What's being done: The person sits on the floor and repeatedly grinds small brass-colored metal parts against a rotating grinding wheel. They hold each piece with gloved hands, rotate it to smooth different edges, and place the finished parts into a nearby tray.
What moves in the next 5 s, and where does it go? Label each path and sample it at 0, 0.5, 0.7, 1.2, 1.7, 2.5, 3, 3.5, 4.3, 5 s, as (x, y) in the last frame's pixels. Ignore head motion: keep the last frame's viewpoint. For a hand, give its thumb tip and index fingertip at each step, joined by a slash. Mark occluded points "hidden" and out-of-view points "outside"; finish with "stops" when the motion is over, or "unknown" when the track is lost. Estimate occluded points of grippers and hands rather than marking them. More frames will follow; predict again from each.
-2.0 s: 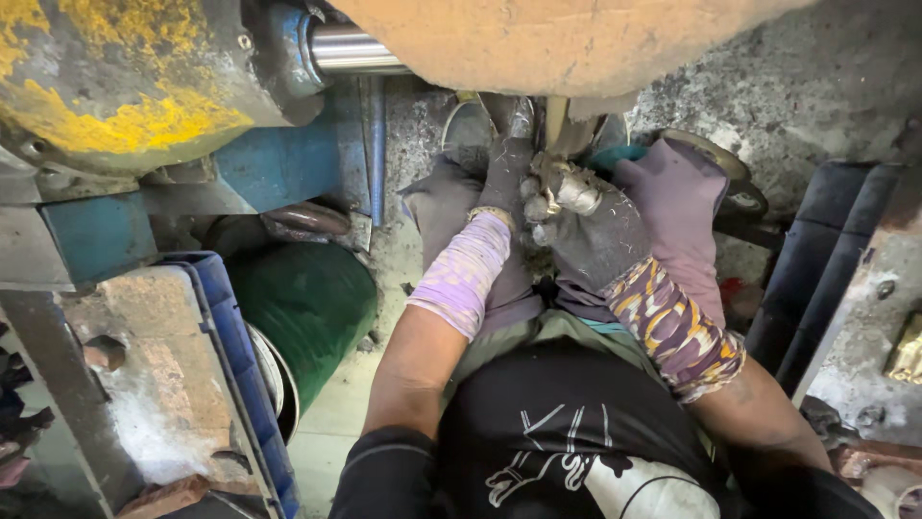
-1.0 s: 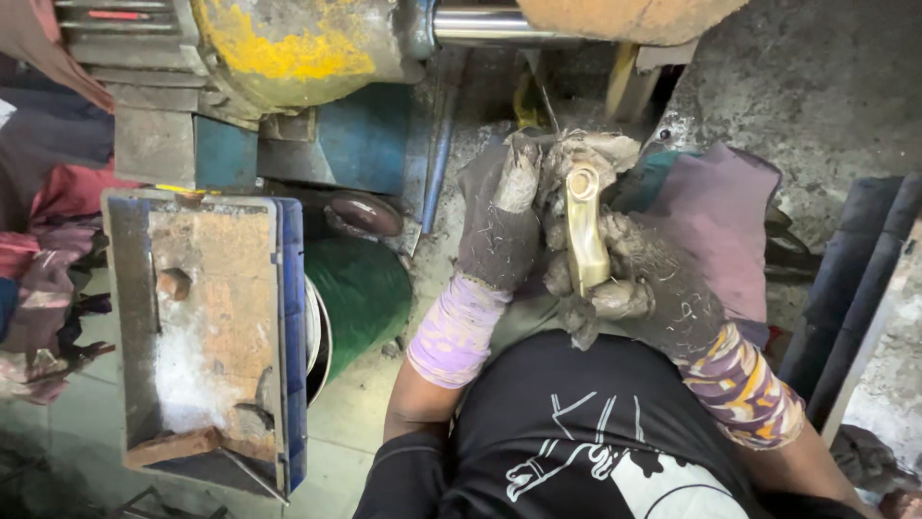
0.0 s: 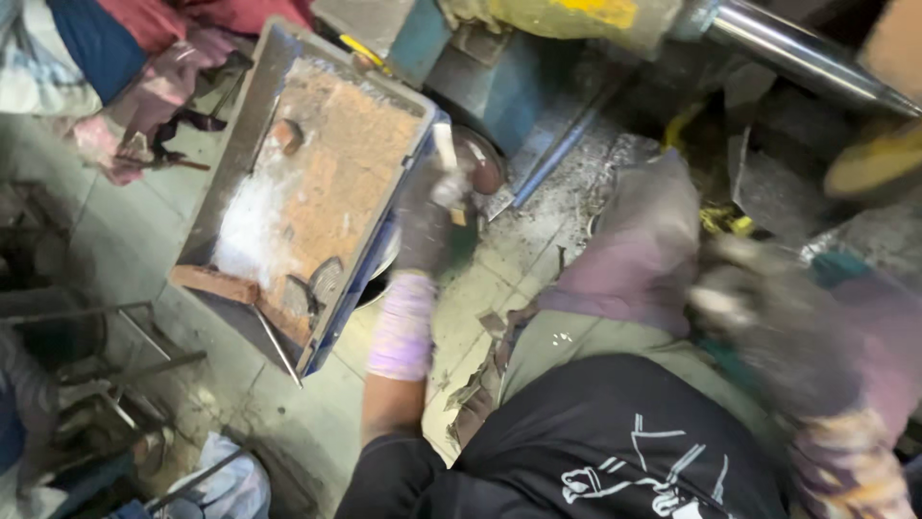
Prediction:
brass lever handle: (449, 170) hidden hidden hidden hidden hidden (373, 179) stops
brass lever handle: hidden hidden hidden hidden outside outside (823, 235) (786, 207) (768, 212) (749, 217)
left hand: (454, 183)/(456, 176) (471, 148)/(462, 134) (594, 142)/(587, 118) (660, 234)/(665, 187) (653, 226)/(661, 175) (677, 236)/(670, 192) (823, 242)/(837, 195) (797, 209)/(797, 190) (771, 214)/(777, 204) (775, 211)/(786, 188)
right hand: (703, 302)/(707, 250) outside outside outside outside outside (772, 265)/(797, 238) (803, 242)/(794, 222) (741, 246)/(749, 220) (702, 236)/(722, 209)

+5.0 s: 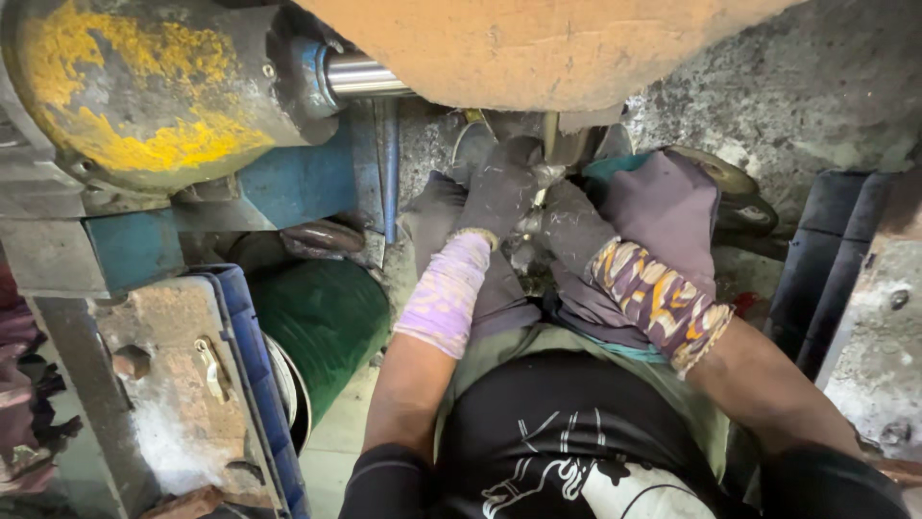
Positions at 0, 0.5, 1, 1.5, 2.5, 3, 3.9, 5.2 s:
brass lever handle: (543, 185) (542, 181) (548, 183) (556, 160) (559, 194) (564, 202) (550, 154) (573, 216)
left hand: (556, 170)/(551, 145) (559, 165)/(544, 145) (552, 195)/(530, 191) (570, 176)/(552, 160) (557, 210)/(546, 196) (528, 244)/(510, 208) (532, 192)/(535, 174) (473, 237)/(452, 199)
right hand: (520, 220)/(521, 186) (521, 213)/(517, 189) (568, 205)/(556, 188) (569, 173)/(552, 173) (549, 227)/(537, 212) (536, 249)/(534, 213) (529, 180)/(526, 172) (554, 265)/(550, 234)

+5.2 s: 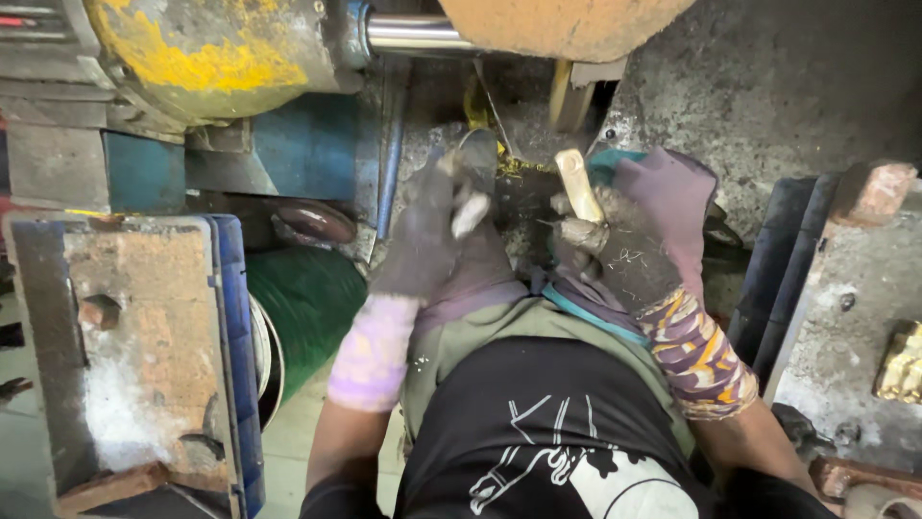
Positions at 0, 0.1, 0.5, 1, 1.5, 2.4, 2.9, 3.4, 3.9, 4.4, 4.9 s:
brass lever handle: (579, 187) (575, 191) (572, 164) (575, 156) (569, 149) (549, 183) (553, 176) (551, 168) (555, 157) (591, 195) (614, 221)
left hand: (483, 204)/(468, 166) (490, 171)/(483, 143) (532, 134)/(548, 133) (537, 138)/(554, 137) (533, 122)/(548, 132) (515, 135)/(527, 137) (529, 146)/(534, 159) (518, 146)/(540, 158) (526, 119)/(537, 144) (480, 177)/(481, 153) (549, 197)/(579, 197)
right hand: (560, 230)/(555, 207) (559, 233)/(567, 195) (561, 206)/(569, 190) (603, 198)/(575, 187) (600, 188)/(576, 168) (564, 217)/(528, 199) (566, 189)/(542, 174) (585, 167)/(567, 151) (583, 163)/(566, 146) (576, 260)/(555, 200) (583, 234)/(597, 183)

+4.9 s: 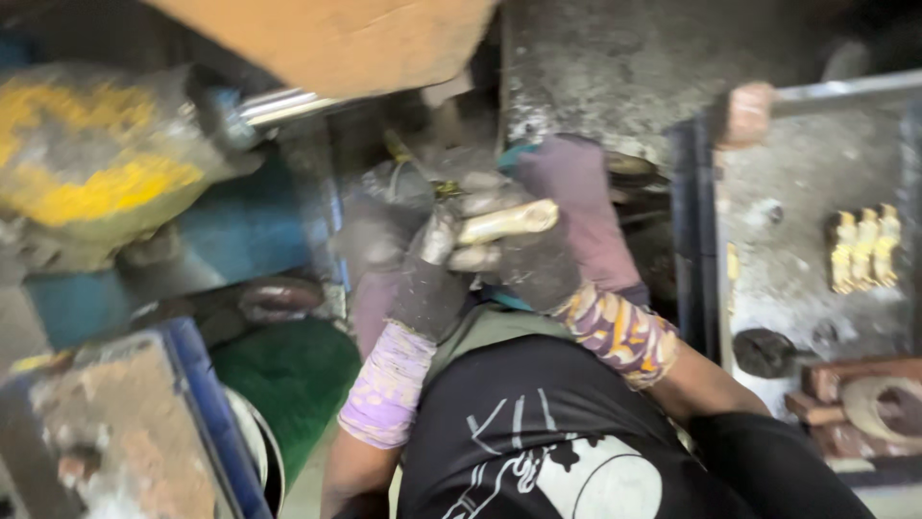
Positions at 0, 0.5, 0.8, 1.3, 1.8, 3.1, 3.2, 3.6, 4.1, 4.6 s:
brass lever handle: (506, 222) (423, 177) (431, 169) (454, 160) (451, 165) (441, 156) (449, 157) (457, 150) (451, 152) (457, 168)
reddish-brown polishing compound bar: (745, 114) (739, 96) (598, 103) (450, 168) (459, 163) (723, 126) stops
left hand: (441, 217)/(473, 208) (386, 158)/(401, 153) (400, 187)/(393, 168) (415, 152)/(421, 142) (415, 162)/(423, 146) (397, 143)/(404, 120) (402, 148)/(410, 119) (430, 145)/(443, 145) (428, 150)/(419, 125) (416, 153)/(415, 158)
right hand: (473, 244)/(476, 193) (694, 95)/(760, 78) (574, 144)/(593, 121) (443, 191)/(442, 194) (458, 198)/(453, 181) (462, 176)/(469, 163) (467, 174)/(476, 162) (481, 160)/(482, 145) (468, 156)/(476, 144) (486, 157)/(480, 174)

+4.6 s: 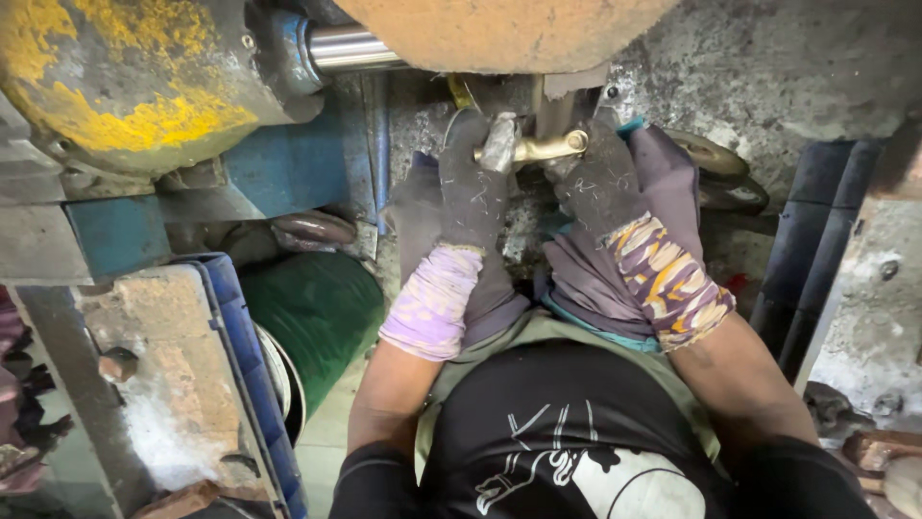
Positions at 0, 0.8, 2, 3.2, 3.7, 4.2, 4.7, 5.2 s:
brass lever handle: (542, 147) (544, 139) (554, 207) (576, 132) (560, 153) (553, 149) (567, 131) (583, 164)
left hand: (504, 128)/(499, 132) (515, 120)/(512, 128) (460, 288)/(455, 233) (507, 138)/(518, 128) (501, 200)/(488, 178) (494, 181)/(486, 156) (507, 165)/(503, 137) (534, 181)/(540, 182)
right hand: (575, 137)/(562, 154) (550, 157)/(556, 147) (567, 205)/(555, 203) (610, 90)/(589, 112) (609, 111)/(586, 124) (602, 124)/(592, 128) (589, 113)/(597, 99) (609, 198)/(643, 151)

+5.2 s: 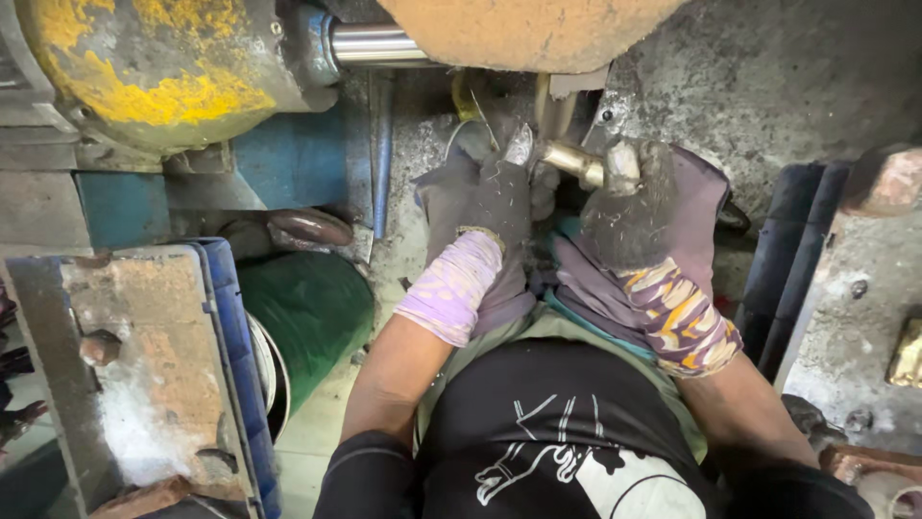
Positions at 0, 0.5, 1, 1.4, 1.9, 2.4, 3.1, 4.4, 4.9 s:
brass lever handle: (575, 163) (571, 152) (557, 144) (571, 142) (576, 148) (571, 151) (584, 138) (565, 241) (572, 185)
left hand: (528, 178)/(533, 180) (543, 172)/(550, 172) (509, 126)/(515, 122) (522, 114)/(535, 133) (522, 111)/(537, 125) (515, 124)/(526, 125) (521, 109)/(539, 120) (515, 189)/(524, 156) (520, 167)/(522, 138)
right hand: (599, 194)/(632, 151) (585, 149)/(601, 110) (555, 171)/(574, 138) (558, 163)/(568, 150) (559, 162)/(574, 154) (555, 164)/(564, 160) (565, 149)/(569, 151) (570, 286)/(574, 238) (621, 175)/(582, 172)

